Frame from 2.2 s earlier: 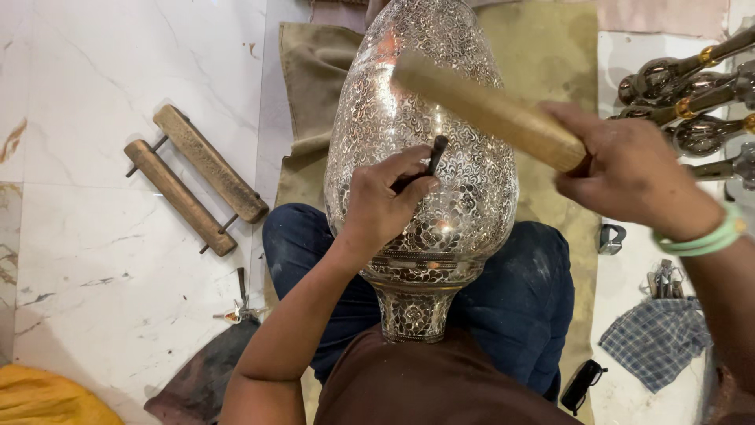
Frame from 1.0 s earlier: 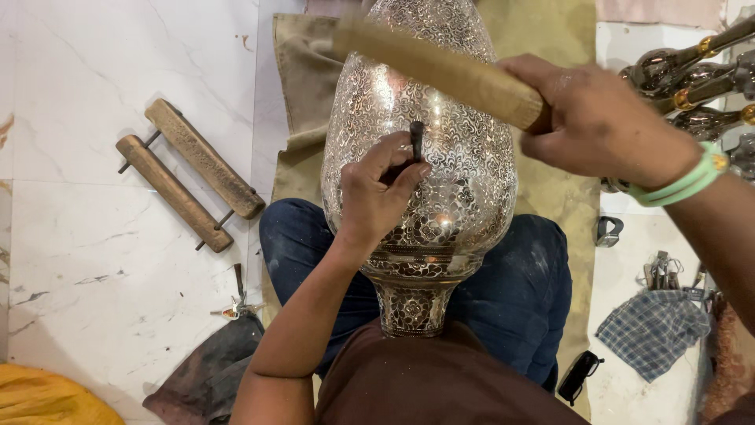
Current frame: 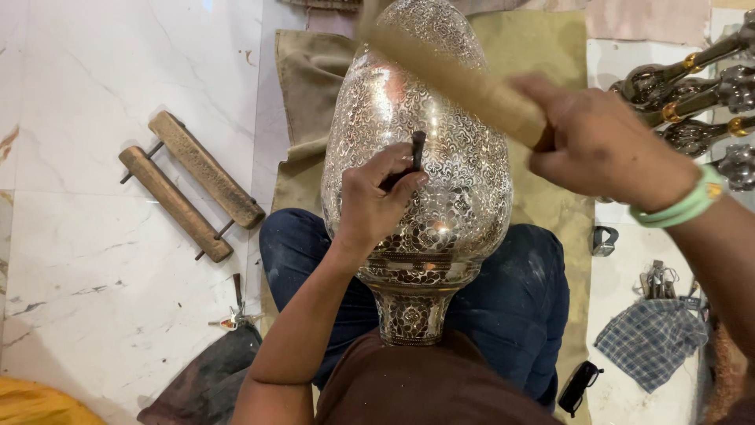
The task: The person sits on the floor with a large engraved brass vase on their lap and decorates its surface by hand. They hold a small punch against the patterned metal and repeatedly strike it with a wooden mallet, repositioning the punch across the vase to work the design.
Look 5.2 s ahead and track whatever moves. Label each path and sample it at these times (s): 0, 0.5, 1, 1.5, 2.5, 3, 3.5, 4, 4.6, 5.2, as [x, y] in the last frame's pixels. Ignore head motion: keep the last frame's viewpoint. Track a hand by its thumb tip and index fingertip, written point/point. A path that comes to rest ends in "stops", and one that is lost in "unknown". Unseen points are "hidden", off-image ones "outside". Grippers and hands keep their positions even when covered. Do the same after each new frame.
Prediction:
wooden mallet stick: [460, 85] [460, 94] [474, 122] [477, 123] [538, 140] [560, 261] [617, 280] [541, 274] [550, 297] [614, 346]
small dark metal punch: [416, 153] [419, 154] [422, 152] [423, 150] [346, 160] [394, 194] [438, 203] [420, 197] [478, 213] [481, 232]
left hand: [424, 176]/[416, 149] [424, 176]/[417, 148] [425, 175]/[420, 145] [425, 169]/[419, 140] [367, 177]/[356, 161] [397, 217]/[395, 198] [422, 222]/[442, 196] [408, 206]/[419, 194] [459, 230]/[478, 205] [455, 242]/[490, 226]
right hand: [536, 142]/[503, 79] [544, 150]/[519, 85] [553, 158]/[525, 93] [562, 146]/[529, 89] [557, 196]/[565, 150] [515, 293]/[540, 283] [513, 299]/[547, 276] [505, 305]/[533, 281] [498, 319]/[528, 304] [503, 318]/[540, 301]

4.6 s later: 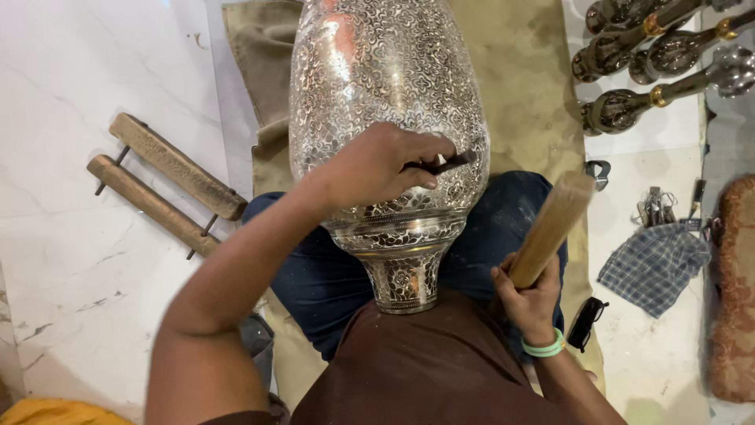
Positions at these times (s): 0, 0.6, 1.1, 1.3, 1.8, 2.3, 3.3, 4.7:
wooden mallet stick: [545, 240] [612, 278] [510, 242] [523, 246] [542, 248] [523, 250] [541, 253] [526, 157]
small dark metal punch: [453, 163] [459, 183] [456, 184] [455, 185] [454, 184] [454, 187] [455, 186] [421, 160]
left hand: [435, 184]/[451, 155] [434, 198]/[468, 175] [432, 196]/[465, 174] [432, 196]/[465, 175] [430, 198]/[461, 179] [430, 197]/[459, 179] [433, 194]/[461, 181] [415, 185]/[418, 155]
right hand: [495, 270]/[524, 250] [497, 268]/[533, 244] [492, 277]/[520, 245] [492, 278]/[515, 257] [496, 277]/[506, 272] [490, 281]/[504, 270] [488, 278]/[510, 256] [505, 214]/[532, 162]

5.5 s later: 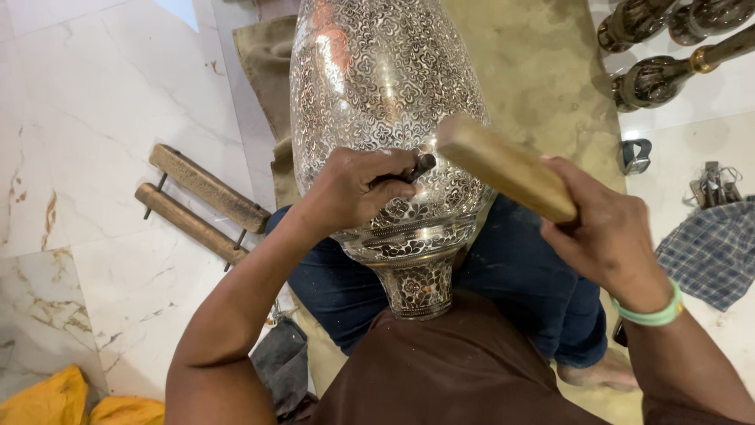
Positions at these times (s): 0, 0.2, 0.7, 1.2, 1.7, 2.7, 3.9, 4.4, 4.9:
wooden mallet stick: [510, 171] [507, 176] [578, 161] [532, 179] [519, 172] [515, 139] [502, 143] [488, 157] [544, 122]
small dark metal punch: [420, 166] [419, 167] [423, 167] [425, 167] [429, 165] [388, 173] [391, 169] [392, 176] [398, 168]
left hand: [413, 192]/[418, 166] [413, 195]/[418, 169] [413, 194]/[419, 170] [417, 190]/[424, 163] [420, 187]/[427, 165] [398, 190]/[385, 169] [400, 189]/[388, 171] [400, 189]/[390, 171] [402, 191]/[394, 165]
right hand: [538, 219]/[549, 173] [533, 222]/[545, 174] [537, 219]/[548, 184] [540, 223]/[555, 166] [547, 229]/[557, 168] [535, 193]/[550, 137] [540, 190]/[514, 119] [548, 189]/[529, 123] [553, 193]/[540, 123]

